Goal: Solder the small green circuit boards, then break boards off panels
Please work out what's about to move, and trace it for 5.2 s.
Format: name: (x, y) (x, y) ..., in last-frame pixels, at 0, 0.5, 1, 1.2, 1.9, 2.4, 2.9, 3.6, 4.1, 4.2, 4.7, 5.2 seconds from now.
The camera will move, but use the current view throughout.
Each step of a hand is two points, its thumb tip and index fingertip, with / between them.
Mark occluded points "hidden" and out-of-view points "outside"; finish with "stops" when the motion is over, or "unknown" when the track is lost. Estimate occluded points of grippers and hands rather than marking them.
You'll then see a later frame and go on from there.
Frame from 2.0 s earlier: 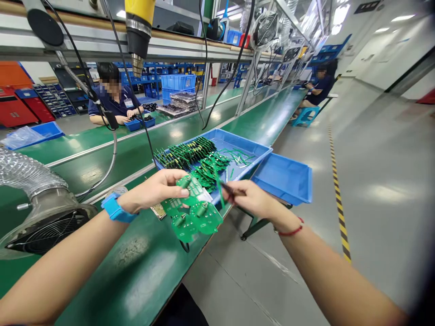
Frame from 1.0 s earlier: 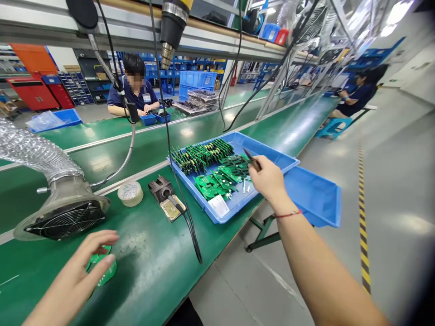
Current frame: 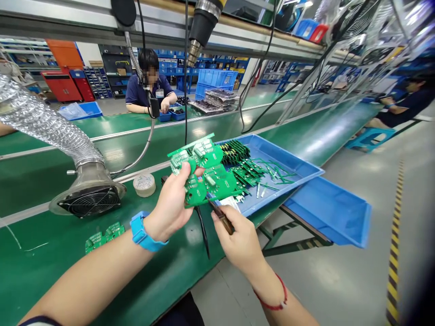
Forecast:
small dark snips: (220, 215) (277, 197) (242, 208) (240, 219) (248, 186) (262, 166) (224, 223) (238, 199) (244, 203) (236, 209) (250, 194) (224, 201)
green circuit board panel: (202, 172) (189, 183) (206, 212) (201, 216) (120, 246) (106, 239) stops
green circuit board panel: hidden hidden hidden hidden (240, 180) (244, 171) (182, 173) (186, 180) (199, 215) (198, 217) (183, 224) (148, 240)
left hand: (191, 162)/(199, 169) (186, 179)/(188, 179) (205, 211)/(201, 218) (202, 220)/(199, 223) (128, 230)/(128, 224) (153, 226)/(154, 227) (173, 176)/(175, 176) (179, 181)/(179, 184) (191, 206)/(186, 211) (191, 207)/(188, 211) (170, 206)/(169, 211) (141, 242)/(138, 241)
right hand: (216, 216)/(211, 217) (287, 203)/(285, 202) (253, 216)/(234, 206) (243, 220)/(231, 224) (250, 193)/(250, 186) (258, 172)/(255, 168) (221, 223)/(213, 212) (240, 200)/(232, 194) (253, 210)/(232, 198) (248, 214)/(225, 206) (250, 205)/(238, 202) (225, 208)/(219, 203)

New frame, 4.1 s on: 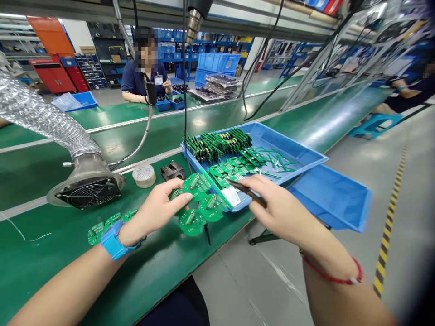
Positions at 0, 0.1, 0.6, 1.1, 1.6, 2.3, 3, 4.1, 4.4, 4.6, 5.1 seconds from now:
small dark snips: (246, 191) (238, 196) (252, 182) (225, 189) (185, 216) (173, 227) hidden (288, 184) (274, 190) (263, 192) (270, 181)
green circuit board panel: (110, 227) (110, 227) (110, 227) (110, 227) (104, 233) (102, 232) hidden hidden hidden hidden hidden
green circuit board panel: (200, 204) (199, 206) (184, 213) (150, 230) (165, 218) stops
green circuit board panel: hidden hidden hidden hidden hidden hidden (253, 178) (267, 169) (277, 164) (292, 156) (252, 147)
left hand: (192, 194)/(187, 200) (191, 195)/(189, 200) (170, 195)/(169, 200) (142, 231)/(140, 230) (128, 261)/(138, 235) (111, 254)/(114, 231) (235, 168)/(226, 169) (223, 162)/(225, 158) (234, 165)/(226, 156) (245, 164)/(238, 155) (215, 146)/(219, 149)
right hand: (256, 197)/(234, 186) (251, 201)/(226, 194) (252, 193)/(240, 190) (226, 196)/(220, 192) (182, 223)/(186, 212) (173, 237)/(173, 228) unknown

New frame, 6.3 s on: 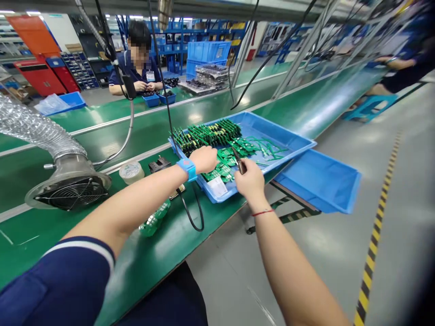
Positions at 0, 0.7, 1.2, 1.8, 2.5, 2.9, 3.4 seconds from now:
small dark snips: (239, 160) (250, 175) (252, 175) (244, 179) (239, 166) (237, 166) (253, 153)
green circuit board panel: (222, 163) (220, 163) (213, 145) (224, 148) (145, 212) (147, 213) (147, 217)
green circuit board panel: hidden hidden hidden hidden (233, 156) (233, 156) (217, 155)
left hand: (217, 163)/(212, 160) (208, 159)/(202, 157) (201, 138)/(202, 140) (206, 152)/(201, 150) (142, 202)/(144, 196) (143, 198)/(143, 194) (188, 163)/(186, 149)
right hand: (238, 171)/(236, 162) (257, 186)/(242, 171) (259, 181)/(254, 176) (246, 189)/(231, 177) (253, 170)/(246, 167) (251, 166)/(244, 168) (261, 162)/(243, 158)

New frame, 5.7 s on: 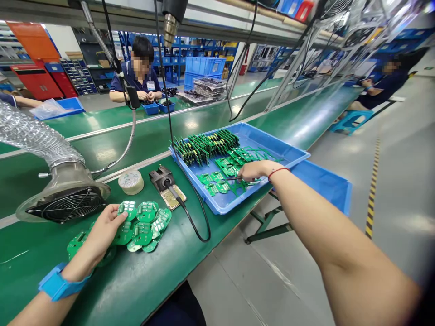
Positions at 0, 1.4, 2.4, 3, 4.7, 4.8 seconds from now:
small dark snips: hidden (224, 170) (261, 176) (246, 179) (255, 145) (265, 143)
green circuit board panel: (135, 223) (158, 236) (158, 236) (158, 236) hidden hidden
green circuit board panel: (214, 183) (214, 183) (231, 166) (222, 144) (152, 230) (152, 230)
left hand: (135, 212)/(127, 210) (142, 184)/(143, 176) (225, 145)/(205, 157) (214, 148)/(210, 151) (134, 217)/(128, 228) (151, 210)/(145, 220)

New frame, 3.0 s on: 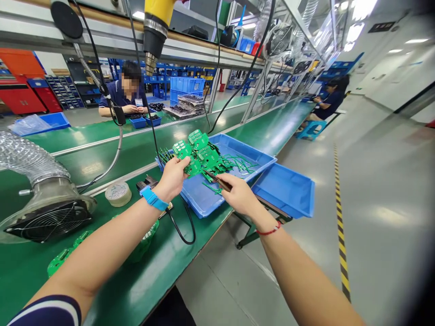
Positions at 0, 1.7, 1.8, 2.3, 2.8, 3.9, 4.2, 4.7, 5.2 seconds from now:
small dark snips: (221, 183) (229, 153) (236, 152) (196, 187) (215, 183) (222, 180) (216, 183) (221, 180) (199, 191)
green circuit board panel: (197, 154) (137, 237) stops
green circuit board panel: hidden (224, 158) (225, 162) (205, 164) (176, 175) (178, 169) (180, 171) (179, 164) (185, 170)
left hand: (191, 158)/(188, 161) (119, 225)/(114, 237) (135, 216)/(130, 227) (195, 156)/(203, 170) (170, 166)/(171, 168) (174, 159)/(177, 162) (175, 163)/(175, 166) (171, 156)/(178, 157) (185, 167)/(181, 164)
right hand: (224, 192)/(210, 181) (226, 158)/(231, 157) (231, 155)/(236, 154) (204, 182)/(197, 180) (222, 190)/(213, 182) (229, 189)/(220, 182) (223, 193)/(209, 183) (219, 186)/(220, 181) (198, 179)/(199, 182)

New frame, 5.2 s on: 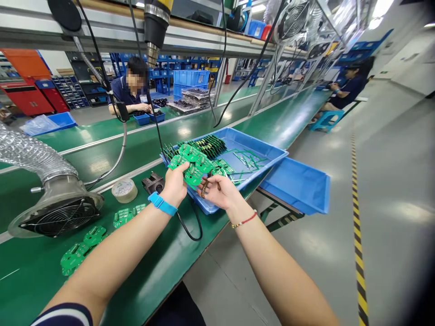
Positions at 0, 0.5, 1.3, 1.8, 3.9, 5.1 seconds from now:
small dark snips: (206, 187) (228, 164) (209, 194) (227, 181) (242, 160) (219, 179)
green circuit board panel: (191, 166) (206, 175) (190, 161) (185, 159) hidden hidden
green circuit board panel: hidden hidden (220, 170) (220, 170) (228, 169) (209, 151)
left hand: (191, 162)/(187, 159) (194, 173)/(199, 168) (180, 155)/(182, 155) (178, 154)/(180, 152) (224, 147)/(222, 148) (201, 151)/(201, 151)
right hand: (205, 175)/(205, 178) (214, 174)/(216, 165) (205, 203)/(199, 192) (234, 190)/(227, 181) (241, 168)/(238, 163) (220, 187)/(213, 174)

